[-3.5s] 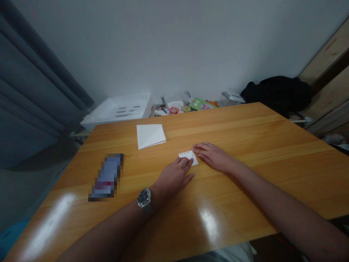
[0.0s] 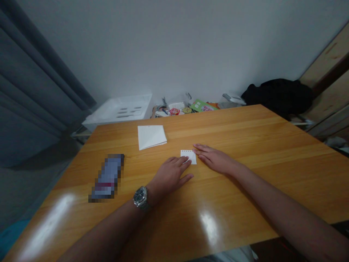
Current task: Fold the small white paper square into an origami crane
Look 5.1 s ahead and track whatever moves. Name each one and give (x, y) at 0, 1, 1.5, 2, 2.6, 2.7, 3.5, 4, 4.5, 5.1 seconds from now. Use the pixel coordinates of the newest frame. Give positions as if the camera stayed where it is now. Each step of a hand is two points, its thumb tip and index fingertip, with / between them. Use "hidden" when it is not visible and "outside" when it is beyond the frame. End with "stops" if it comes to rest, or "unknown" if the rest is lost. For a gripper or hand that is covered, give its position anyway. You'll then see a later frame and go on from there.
left hand: (193, 176)/(191, 163) (188, 170)/(188, 158) (189, 172)/(189, 158) (187, 169)/(186, 158) (185, 166)/(186, 161) (185, 166)/(186, 161) (187, 168)/(187, 161) (186, 166)/(187, 163) (182, 162)/(184, 160) (184, 161)/(184, 151)
right hand: (199, 157)/(192, 151) (198, 178)/(190, 164) (199, 164)/(191, 155) (197, 166)/(190, 161) (195, 165)/(193, 164) (195, 165)/(194, 165) (195, 164)/(193, 165) (196, 160)/(193, 162) (196, 159)/(194, 153) (199, 155)/(197, 153)

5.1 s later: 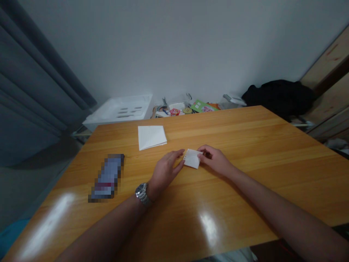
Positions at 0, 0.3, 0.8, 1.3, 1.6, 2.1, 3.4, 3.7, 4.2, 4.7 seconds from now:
left hand: (184, 161)/(184, 152) (189, 171)/(193, 165) (192, 176)/(196, 166) (190, 174)/(193, 162) (189, 170)/(189, 163) (188, 168)/(188, 165) (193, 180)/(198, 169) stops
right hand: (199, 155)/(197, 154) (200, 155)/(197, 154) (199, 156)/(195, 154) (200, 164)/(193, 160) (198, 165)/(192, 161) (197, 168)/(192, 162) (197, 157)/(198, 157) stops

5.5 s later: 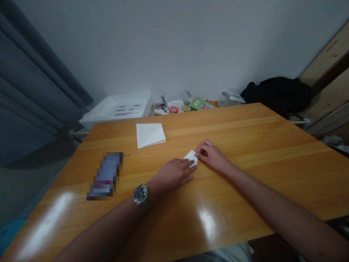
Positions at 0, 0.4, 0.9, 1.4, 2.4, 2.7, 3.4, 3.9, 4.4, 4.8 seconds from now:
left hand: (193, 179)/(197, 168) (193, 178)/(197, 169) (193, 178)/(198, 167) (194, 179)/(197, 169) (196, 188)/(198, 166) (188, 172)/(191, 165) (184, 166)/(185, 163) (185, 172)/(184, 168) (185, 165)/(185, 163) (185, 167)/(185, 165)
right hand: (197, 154)/(198, 155) (197, 154)/(198, 155) (196, 160)/(198, 155) (198, 153)/(198, 154) (195, 158)/(192, 154) (195, 159)/(190, 157) (194, 162)/(190, 161) (195, 163)/(189, 162) (193, 171)/(189, 164) (194, 166)/(189, 163)

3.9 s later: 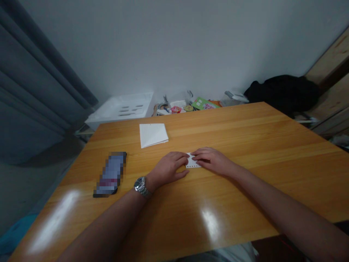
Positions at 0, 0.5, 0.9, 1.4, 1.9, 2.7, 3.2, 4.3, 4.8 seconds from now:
left hand: (188, 171)/(187, 167) (187, 164)/(188, 163) (188, 167)/(188, 165) (186, 162)/(187, 163) (188, 164)/(192, 160) (191, 169)/(191, 159) stops
right hand: (198, 162)/(192, 162) (196, 170)/(192, 163) (197, 166)/(192, 163) (196, 163)/(192, 162) (196, 161)/(192, 161) (199, 161)/(193, 156) (200, 161)/(193, 156) (202, 159)/(196, 156) (200, 160)/(193, 152)

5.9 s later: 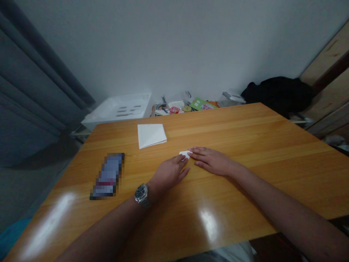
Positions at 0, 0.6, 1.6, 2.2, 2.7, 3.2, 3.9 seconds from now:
right hand: (197, 164)/(189, 154) (197, 162)/(188, 155) (198, 159)/(190, 152) (199, 155)/(192, 146) (196, 164)/(188, 151) (197, 169)/(189, 159) (196, 164)/(189, 155)

